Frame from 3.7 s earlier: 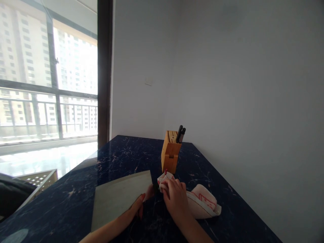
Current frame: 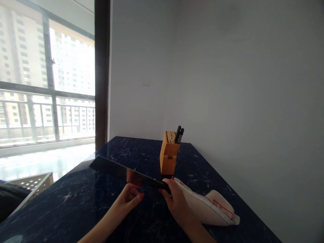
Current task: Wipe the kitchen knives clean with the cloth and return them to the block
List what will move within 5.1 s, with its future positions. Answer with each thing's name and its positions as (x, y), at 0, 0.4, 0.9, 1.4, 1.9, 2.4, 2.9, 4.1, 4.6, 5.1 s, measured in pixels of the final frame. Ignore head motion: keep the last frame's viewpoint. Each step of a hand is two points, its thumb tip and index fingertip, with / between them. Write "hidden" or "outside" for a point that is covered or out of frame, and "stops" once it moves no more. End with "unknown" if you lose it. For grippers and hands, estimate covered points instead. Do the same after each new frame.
cleaver with black handle: (133, 177) (135, 168) (132, 178) (132, 180) (121, 175) (124, 177) (124, 177) (139, 190) stops
white cloth with red print: (208, 205) (208, 205) (208, 205) (208, 205) (209, 206) (202, 197) (195, 185) (185, 187) stops
left hand: (143, 194)/(141, 193) (133, 183)/(135, 173) (131, 183)/(134, 179) (130, 183)/(133, 180) (123, 180)/(124, 177) (127, 182)/(126, 180) (128, 183)/(128, 181) (141, 191)/(142, 187) stops
right hand: (163, 189)/(160, 184) (161, 190)/(158, 191) (160, 191)/(159, 194) (164, 191)/(160, 184) (179, 192)/(177, 191) (175, 187)/(171, 189) (176, 186)/(172, 186) (160, 192)/(159, 192) (160, 193)/(159, 196) (160, 193)/(157, 186)

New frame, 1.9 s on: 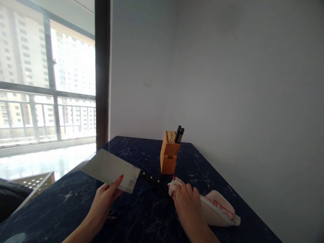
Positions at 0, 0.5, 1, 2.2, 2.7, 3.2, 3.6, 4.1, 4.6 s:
cleaver with black handle: (120, 174) (123, 176) (123, 176) (138, 189) (136, 187) (137, 188) (137, 186) (138, 185) (137, 183)
white cloth with red print: (209, 206) (202, 197) (195, 184) (184, 186) (182, 186) (183, 185) (186, 185) (185, 184) (187, 185)
left hand: (122, 179)/(124, 177) (126, 182)/(126, 179) (128, 183)/(127, 180) (140, 191)/(142, 186) (139, 190)/(140, 185) stops
right hand: (179, 192)/(176, 191) (175, 186)/(171, 189) (176, 185)/(171, 185) (160, 192)/(158, 191) (159, 193)/(158, 196) (160, 193)/(157, 185) (165, 189)/(161, 188) (163, 190)/(160, 190) (169, 187)/(164, 186)

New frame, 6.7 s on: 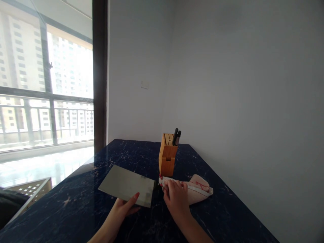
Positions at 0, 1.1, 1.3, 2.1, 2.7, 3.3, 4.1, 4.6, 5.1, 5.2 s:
cleaver with black handle: (136, 188) (137, 188) (135, 187) (132, 182) (180, 144) (185, 120) (169, 122) (166, 130) stops
white cloth with red print: (189, 189) (188, 193) (194, 193) (183, 193) stops
left hand: (140, 194)/(137, 189) (142, 195)/(140, 191) (138, 192)/(136, 188) (128, 189)/(129, 184) (140, 197)/(147, 206) (136, 205)/(131, 219) (134, 205)/(129, 218) stops
right hand: (168, 189)/(165, 186) (165, 191)/(160, 188) (170, 190)/(166, 187) (160, 188)/(160, 184) (201, 135)/(194, 134) (194, 102)/(190, 105) (168, 108)/(172, 113) (162, 128)/(169, 128) (175, 139)/(175, 136) (176, 136)/(175, 133)

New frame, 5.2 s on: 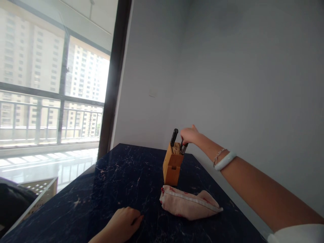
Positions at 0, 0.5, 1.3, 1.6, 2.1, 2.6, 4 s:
small knife with black handle: (182, 144) (191, 133) (153, 191) (146, 185) (158, 197) (158, 207) (159, 208)
left hand: (142, 213)/(136, 226) (142, 212)/(137, 224) (153, 205)/(159, 205) (146, 195)/(148, 204) (145, 202)/(143, 216) (149, 212)/(147, 226) (150, 215)/(148, 223)
right hand: (184, 145)/(183, 142) (191, 135)/(193, 136) (156, 209)/(151, 210) (164, 214)/(161, 208) (174, 203)/(172, 201) (165, 206)/(163, 206) (165, 208)/(162, 207)

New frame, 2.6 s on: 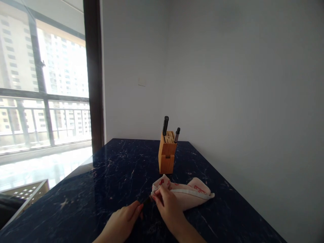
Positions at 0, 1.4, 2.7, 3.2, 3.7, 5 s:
white cloth with red print: (184, 193) (186, 195) (204, 196) (205, 197) (197, 198) (197, 198)
small knife with black handle: (147, 200) (147, 202) (151, 199) (148, 192) (151, 198) (150, 196)
left hand: (141, 205)/(140, 218) (142, 208)/(142, 215) (141, 204)/(141, 218) (138, 196)/(139, 213) (141, 203)/(142, 216) (139, 203)/(140, 213)
right hand: (157, 197)/(155, 198) (159, 199)/(155, 198) (173, 181)/(171, 182) (175, 180)/(174, 182) (164, 187)/(160, 187) (165, 189)/(166, 187)

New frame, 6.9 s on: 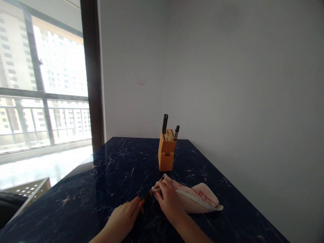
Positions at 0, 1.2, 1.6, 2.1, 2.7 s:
white cloth with red print: (191, 196) (192, 198) (191, 198) (201, 200) (206, 201)
right hand: (159, 191)/(154, 190) (161, 190)/(155, 187) (160, 191)/(154, 191) (167, 184)/(163, 184) (172, 178)/(171, 178)

